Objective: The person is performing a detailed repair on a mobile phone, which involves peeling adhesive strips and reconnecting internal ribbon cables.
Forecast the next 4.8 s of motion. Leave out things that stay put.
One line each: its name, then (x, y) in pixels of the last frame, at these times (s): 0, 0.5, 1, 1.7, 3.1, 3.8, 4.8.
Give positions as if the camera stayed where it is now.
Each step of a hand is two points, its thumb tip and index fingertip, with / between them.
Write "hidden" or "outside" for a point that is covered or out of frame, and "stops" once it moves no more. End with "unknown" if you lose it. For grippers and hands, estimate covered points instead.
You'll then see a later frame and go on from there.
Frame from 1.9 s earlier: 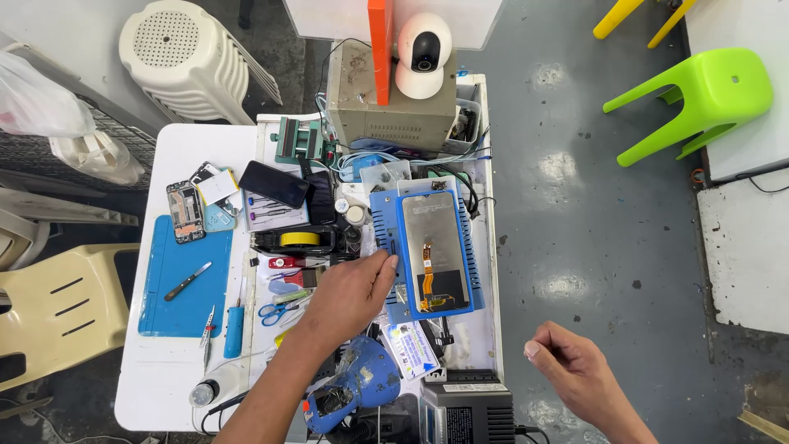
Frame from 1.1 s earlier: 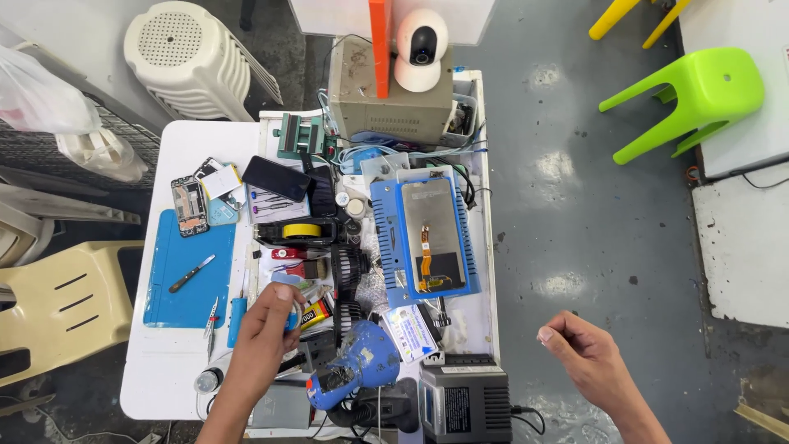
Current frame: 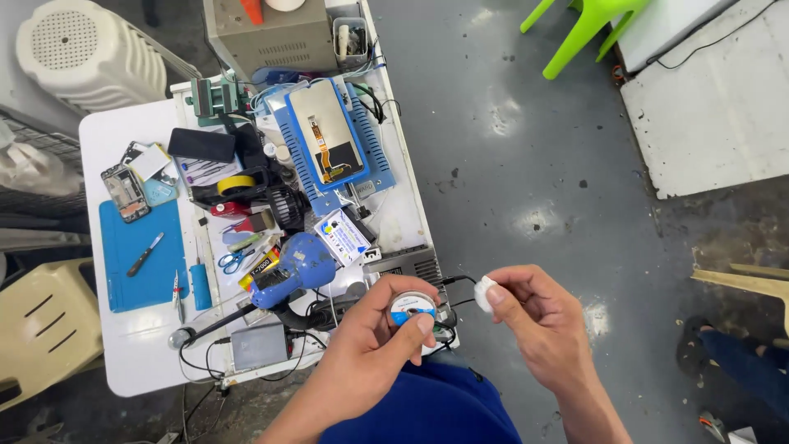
small blue and white wire spool: (412, 313) (474, 340) (498, 355) (487, 364) (510, 367) (528, 356) (515, 354)
small white tissue wad: (485, 294) (507, 294) (545, 318) (553, 324) (552, 332) (554, 362) (578, 310)
left hand: (429, 313)/(436, 299) (491, 345)/(490, 320) (516, 355)/(512, 334) (529, 348)/(533, 350) (548, 354)/(547, 352) (530, 324)/(536, 337) (555, 340)/(552, 334)
right hand: (493, 291)/(486, 289) (515, 302)/(496, 287) (549, 309)/(546, 311) (560, 320)/(554, 309) (562, 323)/(550, 318) (561, 357)/(558, 362) (592, 309)/(586, 299)

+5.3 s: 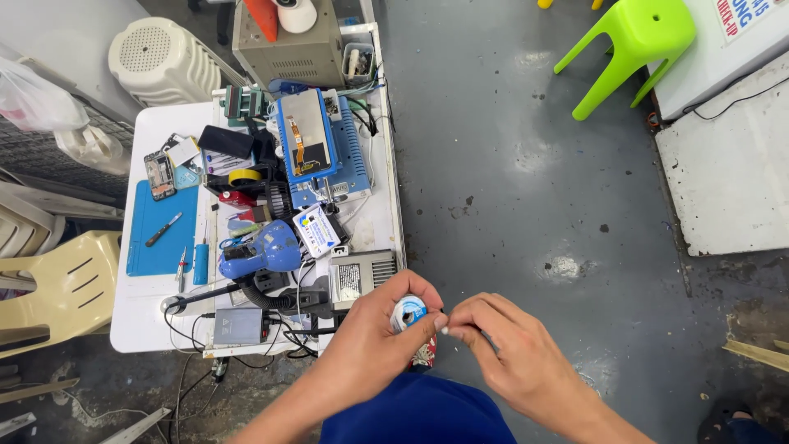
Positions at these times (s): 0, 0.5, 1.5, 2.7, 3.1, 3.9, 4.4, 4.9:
small blue and white wire spool: (409, 314) (410, 330) (411, 332) (259, 292) (213, 272) (217, 175) (222, 156) (221, 119)
small white tissue wad: (444, 328) (459, 317) (457, 310) (337, 265) (298, 216) (295, 99) (290, 77) (290, 56)
left hand: (443, 317)/(433, 317) (446, 323)/(438, 319) (439, 330)/(427, 297) (266, 293)/(283, 282) (195, 263)/(233, 248) (219, 181)/(239, 181) (229, 144)/(246, 153) (235, 112)/(239, 119)
right hand: (457, 326)/(455, 336) (470, 312)/(464, 303) (469, 310)/(463, 293) (330, 274)/(324, 268) (287, 224)/(292, 224) (288, 106)/(293, 108) (278, 81)/(286, 81) (282, 57)/(289, 59)

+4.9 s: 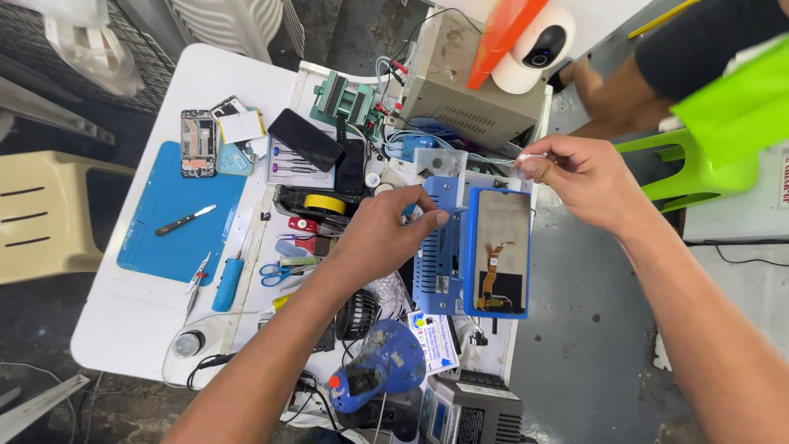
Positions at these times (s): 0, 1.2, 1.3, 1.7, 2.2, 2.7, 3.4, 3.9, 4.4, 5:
small blue and white wire spool: (409, 212) (434, 217) (435, 217) (430, 216) (432, 217) (432, 218) (433, 217) (434, 217) (444, 211) (415, 240)
small white tissue wad: (528, 159) (541, 162) (545, 164) (557, 178) (563, 170) (558, 159) (558, 163) (560, 173) (581, 208) (551, 248)
left hand: (438, 214)/(434, 221) (460, 212)/(450, 227) (461, 213)/(452, 226) (457, 211)/(458, 219) (460, 208)/(460, 216) (459, 210)/(458, 215) (460, 211)/(460, 217) (461, 211)/(461, 217) (472, 208)/(469, 212) (439, 237)/(433, 232)
right hand: (520, 158)/(518, 157) (534, 165)/(532, 166) (537, 168)/(536, 170) (550, 180)/(548, 179) (556, 172)/(554, 176) (552, 163)/(551, 166) (552, 167)/(551, 169) (554, 177)/(551, 181) (573, 210)/(570, 216) (548, 249)/(541, 256)

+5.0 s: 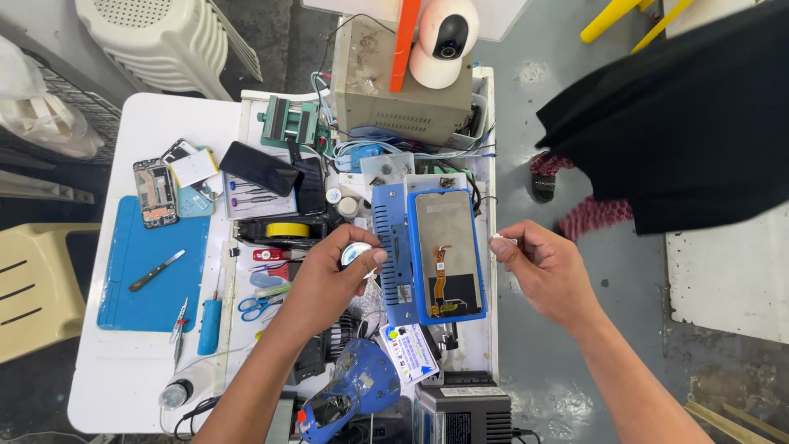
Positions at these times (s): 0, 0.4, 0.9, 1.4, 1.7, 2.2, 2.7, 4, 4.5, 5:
small blue and white wire spool: (357, 258) (365, 285) (362, 300) (364, 301) (367, 296) (388, 278) (394, 274) (355, 313) (336, 315) (359, 301)
small white tissue wad: (501, 239) (497, 255) (493, 268) (497, 280) (502, 289) (514, 321) (518, 328) (497, 272) (494, 273) (520, 285)
left hand: (381, 251)/(377, 246) (381, 289)/(381, 265) (383, 300)/(383, 296) (381, 294)/(379, 294) (381, 290)/(382, 290) (402, 269)/(403, 269) (407, 266)/(407, 266) (366, 310)/(368, 306) (349, 314)/(353, 297) (374, 301)/(377, 286)
right hand: (497, 241)/(493, 249) (496, 255)/(493, 267) (495, 267)/(486, 272) (503, 280)/(491, 294) (507, 287)/(494, 298) (519, 313)/(504, 324) (523, 321)/(508, 331) (499, 266)/(490, 278) (498, 268)/(490, 282) (523, 277)/(514, 292)

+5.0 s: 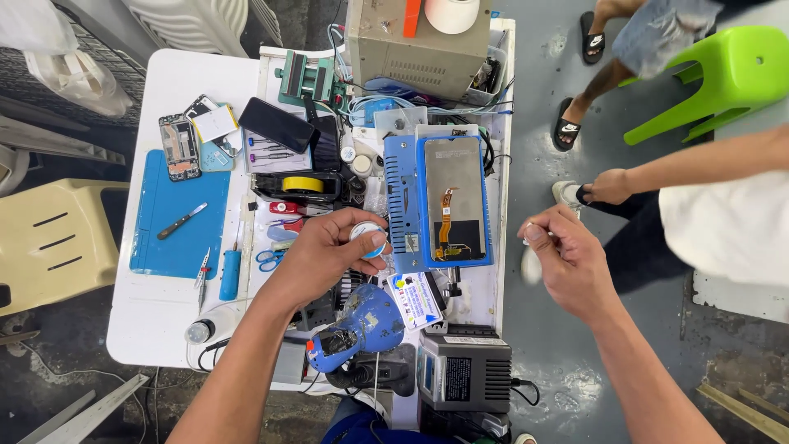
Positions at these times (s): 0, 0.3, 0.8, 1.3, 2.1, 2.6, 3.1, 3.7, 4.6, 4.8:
small blue and white wire spool: (367, 239) (384, 231) (401, 221) (384, 232) (345, 260) (355, 250) (386, 232) (399, 225) (347, 269) (342, 274)
small white tissue wad: (528, 233) (542, 244) (550, 270) (536, 257) (499, 225) (511, 239) (531, 266) (549, 278) (512, 244) (503, 238)
left hand: (382, 238)/(386, 227) (397, 230)/(400, 220) (413, 219)/(415, 212) (396, 231)/(399, 219) (357, 260)/(363, 250) (368, 248)/(371, 237) (397, 235)/(400, 222) (411, 223)/(410, 214) (360, 269)/(361, 253) (353, 273)/(355, 257)
right hand: (532, 225)/(521, 240) (546, 235)/(532, 249) (554, 262)/(540, 274) (542, 246)/(529, 259) (502, 221)/(496, 238) (516, 231)/(506, 246) (537, 257)/(525, 271) (555, 270)/(540, 282) (519, 235)/(510, 249) (509, 231)/(501, 246)

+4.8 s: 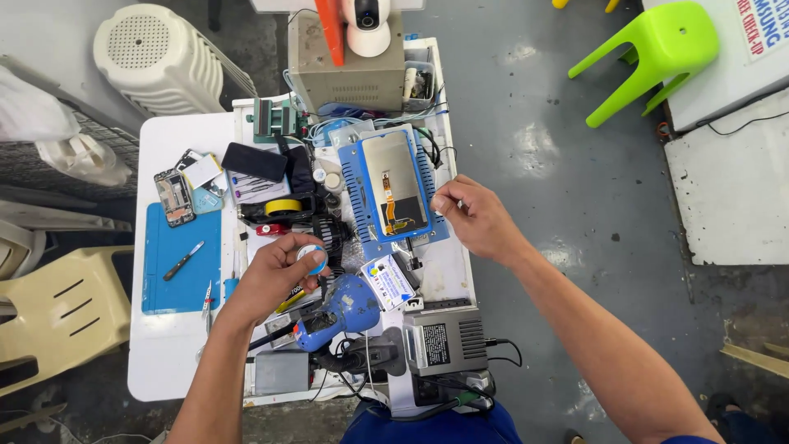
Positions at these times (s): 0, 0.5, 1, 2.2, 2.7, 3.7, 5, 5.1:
small blue and white wire spool: (312, 259) (318, 254) (334, 235) (343, 230) (325, 251) (321, 253) (352, 226) (348, 230)
small white tissue wad: (436, 202) (442, 211) (469, 226) (481, 238) (458, 227) (451, 226) (488, 260) (485, 258)
left hand: (320, 255)/(322, 245) (327, 253)/(329, 243) (344, 234)/(346, 226) (353, 229)/(355, 221) (333, 249)/(336, 241) (331, 250)/(332, 241) (360, 223)/(360, 215) (356, 228)/(356, 220)
right hand: (439, 195)/(437, 210) (443, 206)/(442, 220) (470, 217)/(466, 234) (481, 229)/(476, 247) (459, 219)/(455, 237) (453, 220)/(451, 236) (491, 250)/(482, 265) (486, 247)/(478, 263)

